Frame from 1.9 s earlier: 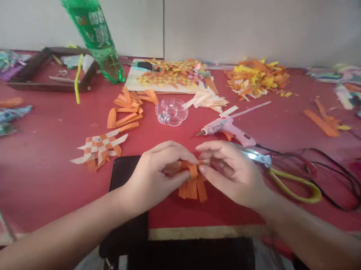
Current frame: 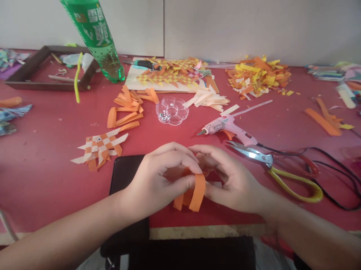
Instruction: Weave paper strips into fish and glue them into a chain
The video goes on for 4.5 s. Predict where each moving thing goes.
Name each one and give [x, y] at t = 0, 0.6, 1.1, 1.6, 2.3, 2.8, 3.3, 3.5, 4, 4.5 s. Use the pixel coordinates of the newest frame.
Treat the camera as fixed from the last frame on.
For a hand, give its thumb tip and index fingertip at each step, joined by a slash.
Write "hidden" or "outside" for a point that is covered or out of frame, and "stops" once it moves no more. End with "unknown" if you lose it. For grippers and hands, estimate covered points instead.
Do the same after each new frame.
orange and cream paper strip weave: [192, 184] [190, 178] [189, 176] [188, 183] [193, 187] [192, 194] [188, 186] [184, 179] [190, 161] [189, 158]
left hand: [197, 177]/[199, 174] [192, 153]/[186, 161] [194, 153]/[180, 134] [197, 159]/[194, 160] [189, 166]/[190, 178] [186, 174]/[185, 183] [192, 164]/[188, 175] [191, 154]/[188, 165] [197, 157]/[181, 136] [191, 150]/[177, 134]
right hand: [195, 183]/[188, 153] [197, 176]/[191, 153] [195, 174]/[194, 144] [196, 180]/[190, 146] [201, 162]/[197, 162] [200, 169]/[197, 175] [231, 149]/[235, 165] [198, 173]/[198, 164] [201, 161]/[202, 151] [204, 165]/[197, 163]

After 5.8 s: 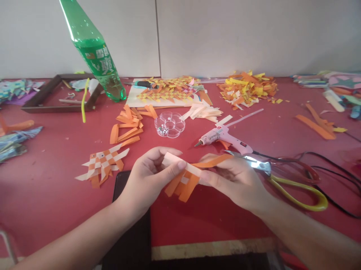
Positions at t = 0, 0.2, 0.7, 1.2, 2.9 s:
orange and cream paper strip weave: [186, 175] [188, 175] [189, 169] [189, 169] [177, 141]
left hand: [184, 162]/[179, 156] [185, 162]/[180, 157] [185, 165]/[181, 152] [187, 164]/[180, 152] [170, 147]/[173, 141]
right hand: [201, 173]/[196, 174] [199, 169]/[197, 176] [199, 168]/[201, 161] [213, 158]/[209, 152] unknown

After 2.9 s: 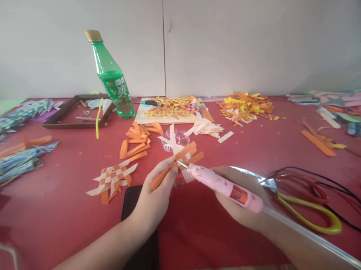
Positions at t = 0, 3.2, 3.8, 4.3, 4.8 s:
orange and cream paper strip weave: [184, 157] [174, 152] [188, 165] [215, 210] [204, 186]
pink hot glue gun: hidden [243, 147] [224, 149] stops
left hand: [178, 164]/[180, 158] [164, 157]/[165, 160] [173, 161]/[176, 168] [203, 189]/[207, 199] [196, 181]/[188, 179]

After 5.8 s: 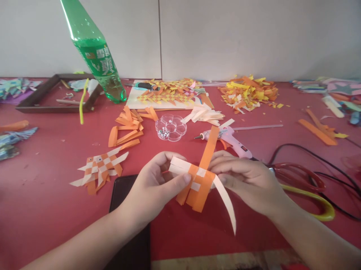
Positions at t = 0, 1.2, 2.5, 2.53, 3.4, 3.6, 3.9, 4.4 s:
orange and cream paper strip weave: [197, 180] [199, 184] [197, 189] [197, 189] [196, 193] [198, 194] [197, 193] [188, 166]
left hand: [192, 173]/[185, 165] [196, 173]/[189, 166] [202, 181]/[189, 167] [203, 181]/[189, 168] [204, 190]/[188, 179] [206, 192]/[196, 178] [204, 189]/[198, 192] [183, 159]/[183, 167]
right hand: [214, 179]/[208, 175] [210, 178]/[209, 184] [205, 181]/[207, 189] [204, 181]/[206, 190] [203, 187]/[210, 198] [205, 187]/[210, 196] [203, 185]/[207, 191] [237, 140]/[241, 137]

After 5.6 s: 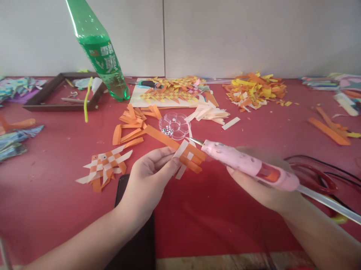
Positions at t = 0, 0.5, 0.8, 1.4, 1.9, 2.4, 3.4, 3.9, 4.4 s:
orange and cream paper strip weave: [186, 154] [186, 157] [186, 157] [190, 159] [189, 158] [187, 158] [187, 158] [188, 158] [192, 159]
pink hot glue gun: hidden [235, 174] [237, 175] [242, 173] [244, 177] [244, 177] [247, 178] hidden hidden
left hand: [181, 155]/[178, 154] [184, 156]/[183, 156] [185, 158]/[183, 159] [191, 162]/[186, 160] [189, 160]/[182, 159] [187, 159]/[182, 158] [188, 160]/[184, 162] [189, 160]/[185, 162] [186, 157]/[179, 159]

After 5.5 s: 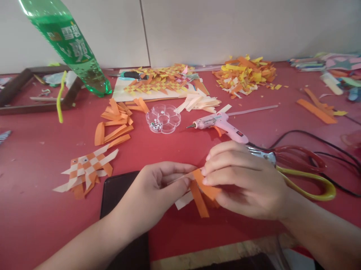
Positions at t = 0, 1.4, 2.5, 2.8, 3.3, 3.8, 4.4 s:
orange and cream paper strip weave: [199, 187] [200, 190] [201, 190] [201, 191] [198, 195] [200, 174] [203, 170]
left hand: [197, 176]/[200, 171] [204, 182]/[200, 185] [203, 187]/[197, 187] [205, 187]/[199, 189] [200, 179]/[190, 190] [175, 165]/[175, 149] [140, 185]/[134, 167]
right hand: [209, 180]/[206, 187] [203, 185]/[202, 171] [200, 185]/[200, 166] [201, 188]/[201, 166] [200, 195]/[199, 170] [205, 165]/[211, 173] [212, 162]/[219, 169]

